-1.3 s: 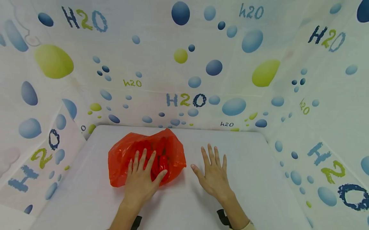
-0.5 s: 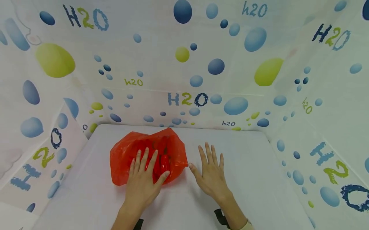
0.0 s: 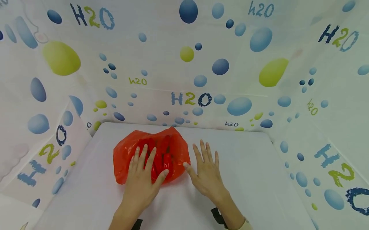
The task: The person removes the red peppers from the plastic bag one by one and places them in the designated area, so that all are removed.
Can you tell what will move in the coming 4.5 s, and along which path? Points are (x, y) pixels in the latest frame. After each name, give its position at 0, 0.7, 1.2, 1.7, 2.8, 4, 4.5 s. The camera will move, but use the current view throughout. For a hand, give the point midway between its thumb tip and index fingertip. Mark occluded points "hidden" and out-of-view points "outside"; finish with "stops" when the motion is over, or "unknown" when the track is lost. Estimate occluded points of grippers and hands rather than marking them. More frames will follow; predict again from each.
left hand: (158, 160) (140, 157) (132, 160) (125, 162) (119, 166) stops
right hand: (184, 154) (173, 154) (160, 156) (152, 159) (151, 162) (153, 167) (154, 170)

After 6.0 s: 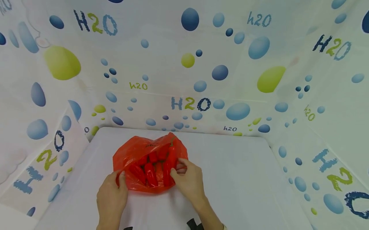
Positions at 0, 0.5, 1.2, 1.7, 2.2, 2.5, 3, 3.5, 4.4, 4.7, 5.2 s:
red chili pepper: (171, 163) (189, 154) (198, 152) (203, 153) (205, 154) (208, 154) (210, 153) (206, 153) stops
right hand: (170, 164) (185, 157) (195, 153) (199, 153) (202, 154) (205, 155) (206, 154) (206, 154) (200, 144) (196, 142) (183, 147)

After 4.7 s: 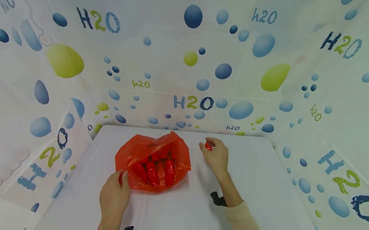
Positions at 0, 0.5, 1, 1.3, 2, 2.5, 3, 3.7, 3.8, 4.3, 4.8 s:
red chili pepper: (170, 172) (170, 172) (170, 172) (170, 172) (168, 169) (168, 168) (168, 168) (166, 167) stops
right hand: (199, 141) (185, 146) (168, 159) (158, 168) (158, 171) (162, 173) (164, 174) (164, 174) stops

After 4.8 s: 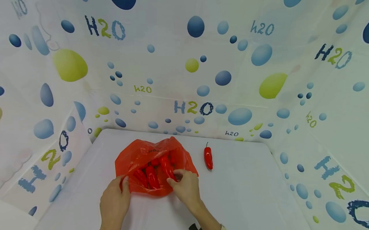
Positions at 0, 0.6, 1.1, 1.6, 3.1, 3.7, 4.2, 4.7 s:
red chili pepper: (167, 167) (172, 165) (178, 163) (188, 156) (215, 153) (216, 155) stops
right hand: (165, 175) (170, 172) (176, 170) (185, 164) (211, 159) stops

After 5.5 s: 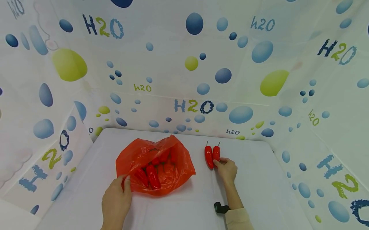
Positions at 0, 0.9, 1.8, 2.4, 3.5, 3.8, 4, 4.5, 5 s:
right hand: (213, 160) (213, 149) (186, 150) (163, 163) (153, 178) (151, 180) (150, 183) stops

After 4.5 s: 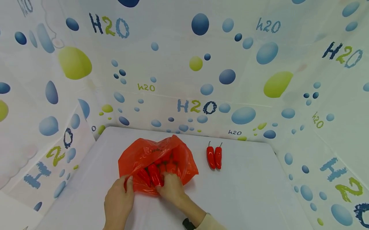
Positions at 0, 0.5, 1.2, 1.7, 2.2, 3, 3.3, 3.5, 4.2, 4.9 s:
red chili pepper: (155, 175) (155, 174) (158, 173) (161, 172) (163, 168) (169, 171) (171, 170) (173, 169) (183, 165) (206, 153)
right hand: (154, 183) (154, 185) (157, 178) (159, 177) (163, 174) (169, 177) (172, 178) (173, 178) (184, 174) (205, 161)

